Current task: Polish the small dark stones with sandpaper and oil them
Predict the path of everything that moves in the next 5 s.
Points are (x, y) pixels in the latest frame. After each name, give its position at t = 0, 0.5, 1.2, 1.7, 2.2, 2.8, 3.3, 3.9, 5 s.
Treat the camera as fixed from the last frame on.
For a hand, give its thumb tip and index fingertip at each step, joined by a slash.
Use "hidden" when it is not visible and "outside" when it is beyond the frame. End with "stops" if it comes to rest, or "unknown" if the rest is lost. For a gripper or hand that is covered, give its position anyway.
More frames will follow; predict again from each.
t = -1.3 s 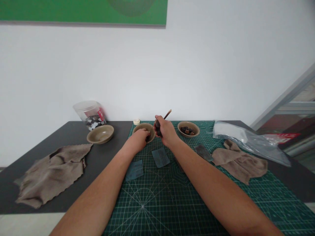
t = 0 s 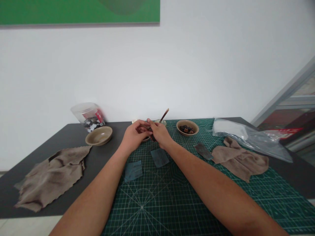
left hand: (152, 133)/(149, 127) (150, 133)/(150, 129) (147, 132)/(148, 128) (143, 135)/(147, 136) (150, 132)/(151, 128) (146, 130)/(145, 126) (146, 136)/(147, 137) (147, 132)/(149, 128) (144, 131)/(144, 129)
right hand: (147, 119)/(147, 129) (148, 118)/(148, 128) (150, 118)/(151, 130) (147, 119)/(147, 129) (148, 118)/(148, 125) (150, 118)/(149, 126) (155, 120)/(150, 122) (154, 121)/(150, 125) (154, 120)/(149, 125)

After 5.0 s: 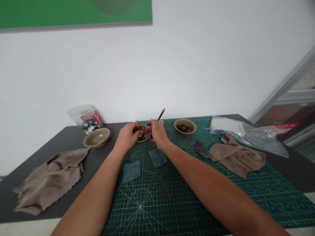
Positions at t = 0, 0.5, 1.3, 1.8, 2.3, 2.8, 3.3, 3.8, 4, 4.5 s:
small dark stone: (148, 130) (150, 130) (150, 127) (150, 127) (151, 127) (152, 127) (149, 128) (143, 126) (139, 126) (136, 126)
left hand: (141, 132)/(141, 130) (143, 133)/(145, 132) (148, 135)/(153, 133) (141, 132)/(143, 131) (142, 133)/(144, 133) (147, 135)/(150, 126) (148, 136)/(154, 133) (141, 128)/(143, 124) (140, 126)/(141, 123) (140, 127)/(140, 124)

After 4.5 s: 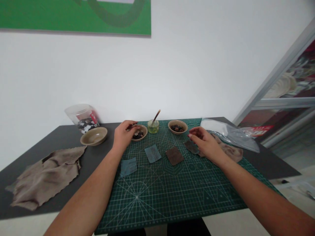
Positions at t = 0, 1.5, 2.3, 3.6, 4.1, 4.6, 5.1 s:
small dark stone: (133, 125) (133, 126) (132, 127) (129, 126) (156, 167) (163, 175) (158, 178)
dark gray sandpaper piece: (192, 146) (190, 150) (190, 149) (191, 150) (190, 148) (172, 170) (164, 171)
left hand: (137, 127)/(137, 123) (138, 127)/(136, 123) (135, 129)/(135, 126) (135, 127)/(134, 123) (164, 169)/(160, 163) (171, 181)/(166, 174) (164, 181)/(161, 176)
right hand: (189, 135)/(189, 133) (184, 157)/(182, 148) (182, 154)/(182, 149) (187, 152)/(186, 149) (194, 154)/(192, 153) (174, 172)/(175, 171) (165, 180)/(168, 181)

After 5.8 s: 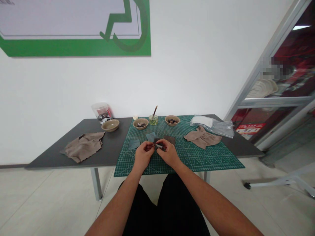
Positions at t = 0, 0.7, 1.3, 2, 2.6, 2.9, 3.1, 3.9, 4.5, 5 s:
dark gray sandpaper piece: (158, 146) (157, 144) (159, 145) (160, 143) (161, 140) (159, 141) (159, 142) (159, 142) (161, 139) (161, 143)
right hand: (158, 149)/(156, 145) (156, 147)/(155, 145) (157, 146)/(156, 145) (157, 144)/(157, 144) (158, 143)/(160, 140) (158, 144)/(157, 144) (157, 144)/(157, 144) (157, 144)/(156, 146) (159, 141)/(161, 138) (158, 145)/(158, 142)

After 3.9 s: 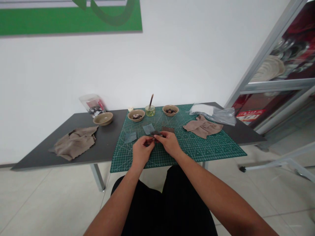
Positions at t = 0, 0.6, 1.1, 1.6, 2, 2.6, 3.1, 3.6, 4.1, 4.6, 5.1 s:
small dark stone: (153, 138) (153, 138) (150, 137) (151, 138) (149, 139) (150, 140) (149, 139) stops
dark gray sandpaper piece: (157, 134) (159, 130) (158, 135) (155, 138) (148, 136) stops
right hand: (154, 136)/(154, 138) (157, 133)/(158, 130) (156, 137)/(155, 134) (155, 140)/(150, 136) (155, 142)/(148, 136) (156, 141)/(149, 137) (154, 142)/(148, 137) stops

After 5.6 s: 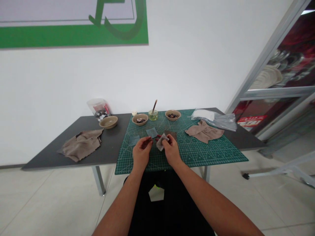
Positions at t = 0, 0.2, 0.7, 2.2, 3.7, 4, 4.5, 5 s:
small dark stone: (150, 139) (152, 139) (152, 140) (154, 151) hidden hidden hidden hidden
dark gray sandpaper piece: (162, 142) (163, 143) (161, 137) (157, 149) (156, 149) (156, 149) (155, 148) (159, 148)
left hand: (152, 142)/(151, 139) (154, 143)/(152, 138) (154, 142)/(151, 139) (154, 151)/(157, 148) (151, 149)/(156, 145) (151, 150)/(157, 145) (151, 151)/(157, 145) (152, 148)/(156, 145)
right hand: (162, 140)/(163, 141) (162, 141)/(161, 141) (159, 139)/(160, 140) (159, 151)/(158, 152) (157, 151)/(156, 151) (156, 151)/(155, 151) (155, 151)/(155, 148) (158, 152)/(158, 142)

